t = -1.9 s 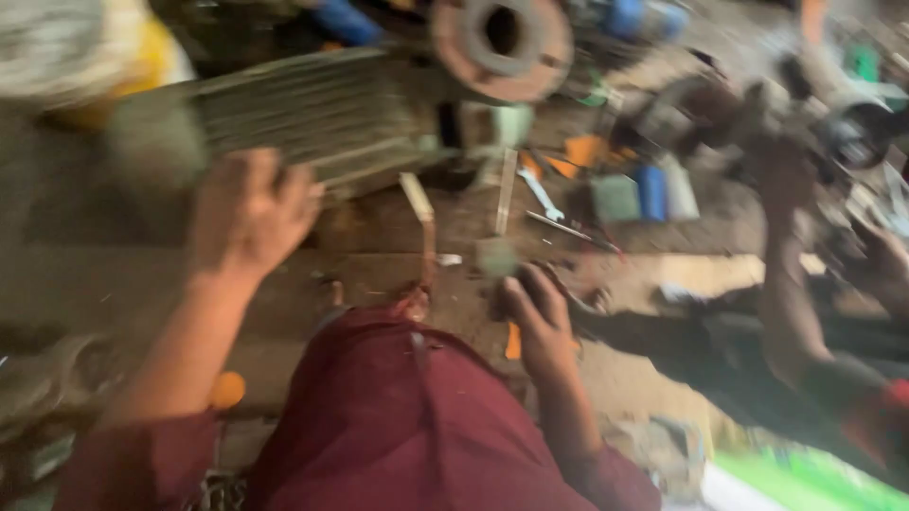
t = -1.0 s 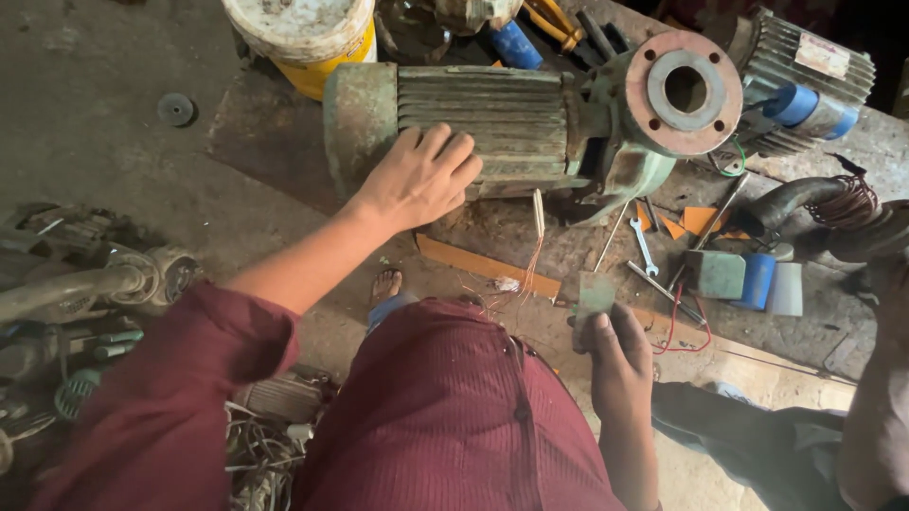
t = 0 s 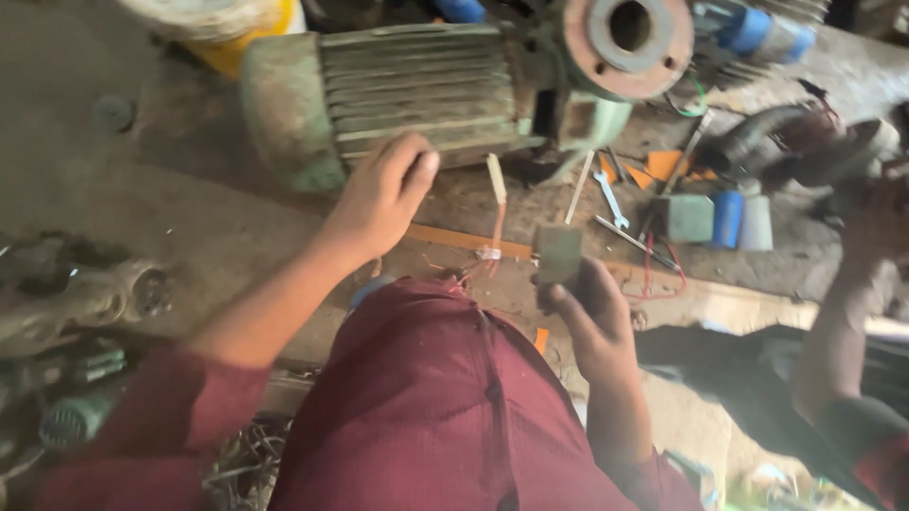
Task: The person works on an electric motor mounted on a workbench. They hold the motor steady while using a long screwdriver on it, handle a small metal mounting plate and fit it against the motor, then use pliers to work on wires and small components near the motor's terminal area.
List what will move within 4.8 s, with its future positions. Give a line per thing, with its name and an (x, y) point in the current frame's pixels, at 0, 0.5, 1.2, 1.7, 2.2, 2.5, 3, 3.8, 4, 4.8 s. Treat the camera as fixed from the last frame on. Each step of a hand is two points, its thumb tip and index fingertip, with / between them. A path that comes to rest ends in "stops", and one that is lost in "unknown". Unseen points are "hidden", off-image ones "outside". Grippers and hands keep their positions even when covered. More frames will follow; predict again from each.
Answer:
bent green metal mounting plate: (558, 257) (513, 183) (470, 240) (395, 211) (308, 204) (278, 206) (271, 221) (320, 127) (330, 123) (294, 156)
left hand: (433, 161)/(423, 167) (460, 207)/(485, 216) (432, 219)/(464, 208) (367, 210)/(403, 164) (291, 209)/(303, 184) (275, 226)/(267, 185) (269, 240)/(285, 202) (324, 154)/(318, 72) (335, 146)/(328, 69) (311, 188)/(271, 115)
right hand: (558, 290)/(555, 263) (497, 260)/(496, 220) (495, 237)/(480, 216) (423, 249)/(418, 250) (298, 262)/(358, 223) (295, 263)/(314, 247) (298, 272)/(298, 262) (348, 178)/(342, 185) (353, 182)/(346, 189) (331, 194)/(337, 198)

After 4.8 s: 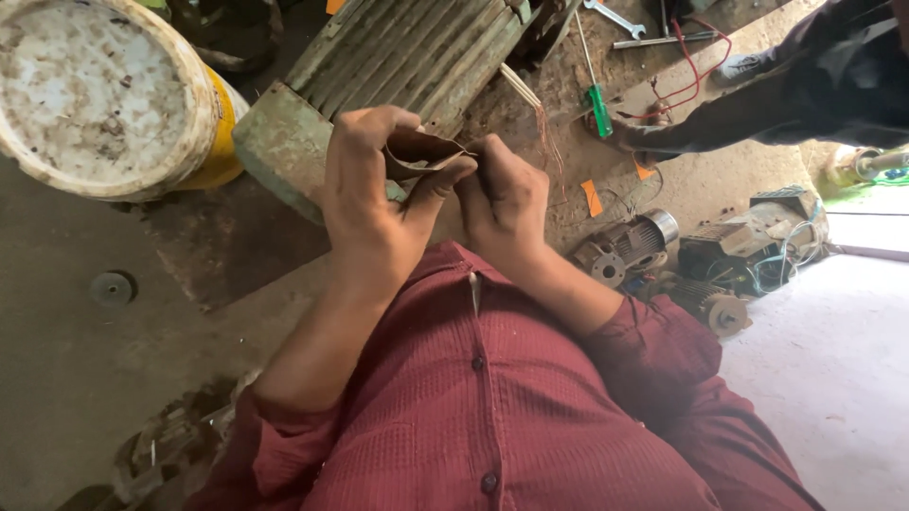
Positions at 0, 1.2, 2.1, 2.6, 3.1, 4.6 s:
bent green metal mounting plate: (423, 150) (405, 101) (410, 105) stops
left hand: (473, 163)/(414, 119) (418, 120)/(385, 39) (421, 123)/(391, 41) (429, 118)/(397, 41) (421, 121)/(393, 38) (423, 119)/(410, 38)
right hand: (458, 165)/(465, 163) (548, 130)/(520, 134) (449, 144)/(451, 127) (445, 137)/(446, 126) (444, 136)/(443, 124) (648, 59)/(642, 58)

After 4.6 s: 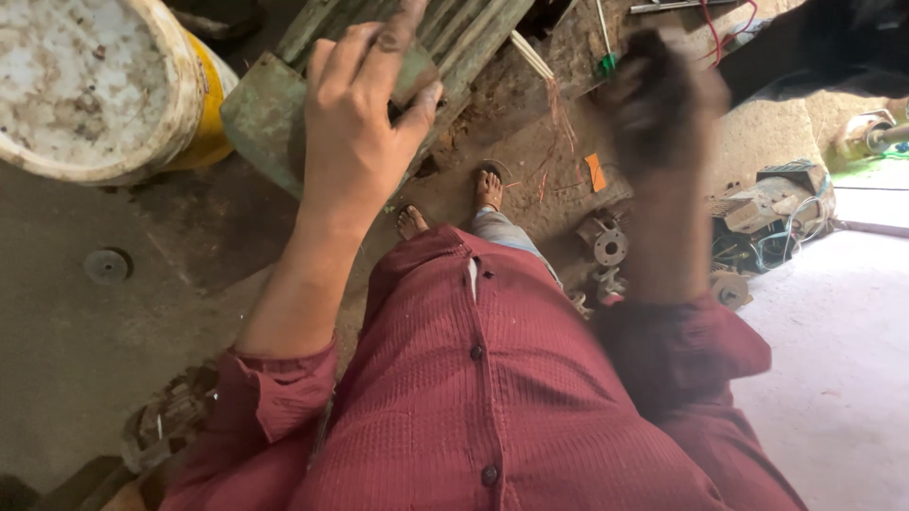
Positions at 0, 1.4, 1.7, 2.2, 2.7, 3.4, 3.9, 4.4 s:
bent green metal mounting plate: (413, 75) (420, 66) (420, 67) (418, 66) (417, 66) (412, 68) (427, 57) (428, 58)
long green-handled screwdriver: (605, 35) (605, 35) (605, 35) (605, 35) (605, 35) (605, 35) (628, 15) (829, 157)
left hand: (425, 97)/(412, 7) (435, 90)/(421, 11) (435, 92)/(421, 10) (433, 88)/(423, 6) (432, 85)/(419, 17) (428, 93)/(416, 14) (449, 75)/outside (465, 99)/outside
right hand: (671, 31)/(664, 30) (449, 130)/(445, 111) (442, 135)/(443, 108) (443, 130)/(443, 104) (433, 132)/(444, 115) (537, 93)/(548, 88) (628, 53)/(654, 35) (870, 138)/outside

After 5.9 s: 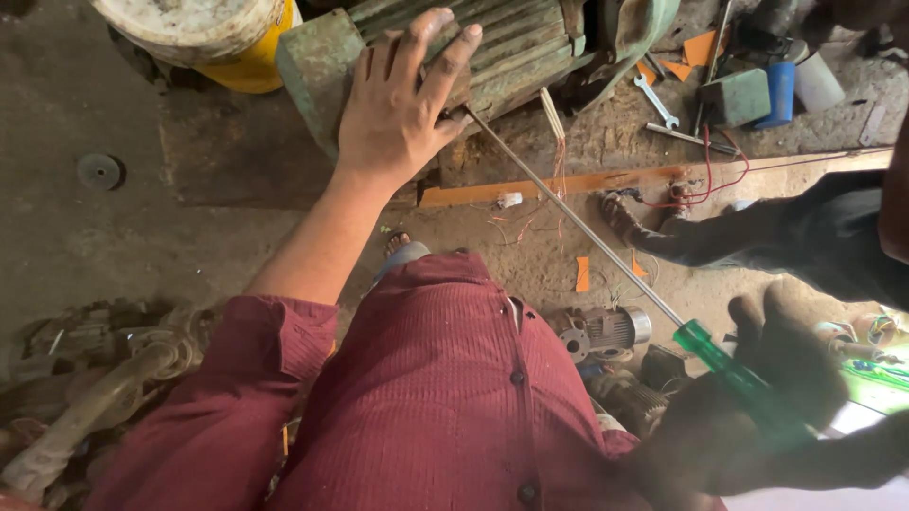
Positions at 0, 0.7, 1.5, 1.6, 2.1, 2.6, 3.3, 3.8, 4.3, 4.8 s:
long green-handled screwdriver: (636, 281) (610, 291) (653, 282) (643, 288) (635, 285) (633, 284) (646, 284) (638, 294) (588, 356) (572, 355)
left hand: (457, 119)/(473, 28) (442, 124)/(447, 53) (440, 122)/(445, 49) (439, 124)/(446, 49) (445, 125)/(454, 44) (461, 122)/(475, 28) (461, 131)/(473, 30) (439, 140)/(466, 34) (439, 148)/(463, 40) (436, 140)/(463, 39)
right hand: (789, 388)/(748, 320) (819, 487)/(664, 362) (702, 400)/(779, 361) (648, 401)/(678, 362) (770, 417)/(684, 323) (755, 393)/(739, 320) (755, 383)/(818, 368) (736, 394)/(857, 441) (680, 493)/outside outside

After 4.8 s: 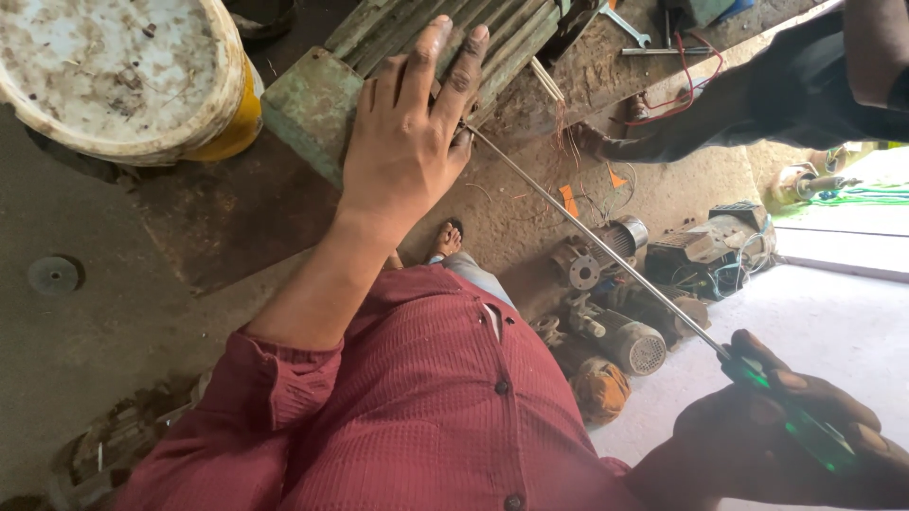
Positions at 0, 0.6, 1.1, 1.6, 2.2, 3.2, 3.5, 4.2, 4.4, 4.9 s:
long green-handled screwdriver: (665, 301) (694, 273) (710, 259) (704, 268) (672, 266) (692, 258) (691, 255) (694, 263) (698, 262) (701, 250)
right hand: (815, 409)/(887, 415) (840, 370)/(876, 360) (849, 346)/(861, 329) (848, 340)/outside (865, 354)/outside (859, 341)/(858, 315) (843, 349)/(854, 325) (829, 328)/(857, 309) (804, 314)/(824, 305) (791, 324)/(840, 324)

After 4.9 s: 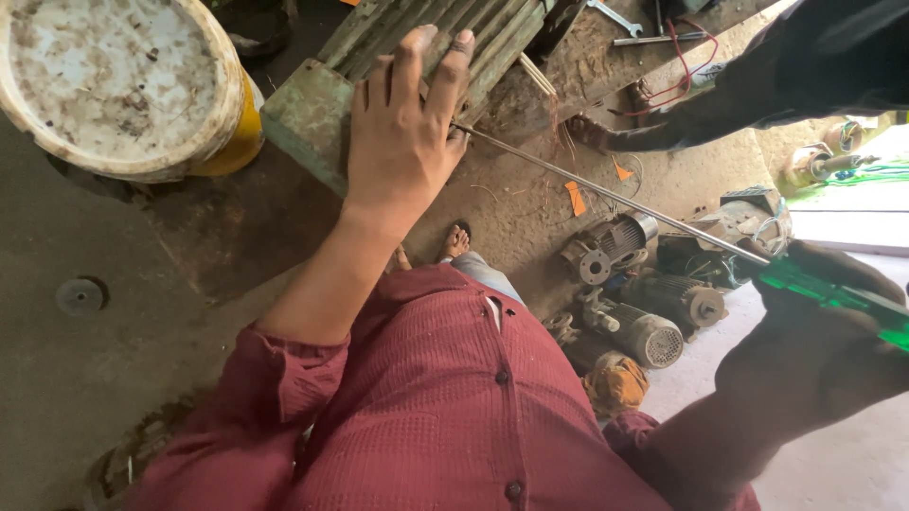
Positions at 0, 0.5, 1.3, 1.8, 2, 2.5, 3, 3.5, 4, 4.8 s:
bent green metal mounting plate: (426, 94) (436, 95) hidden hidden hidden hidden (439, 56) (435, 61) (463, 61) (523, 32)
long green-handled screwdriver: (703, 236) (682, 267) (703, 246) (716, 230) (712, 240) (713, 251) (726, 221) (723, 214) (877, 84) (587, 31)
left hand: (458, 137)/(464, 35) (470, 124)/(463, 39) (457, 113)/(465, 39) (455, 120)/(464, 41) (459, 117)/(461, 39) (459, 114)/(462, 41) (462, 111)/(464, 40) (460, 115)/(461, 34) (467, 91)/(427, 38) (499, 59)/(457, 39)
right hand: (797, 305)/(849, 303) (759, 331)/(853, 358) (785, 286)/(840, 281) (819, 295)/(845, 265) (860, 313)/(870, 276) (856, 339)/(878, 315) (900, 269)/(902, 253) (890, 286)/outside outside (575, 93)/(564, 80)

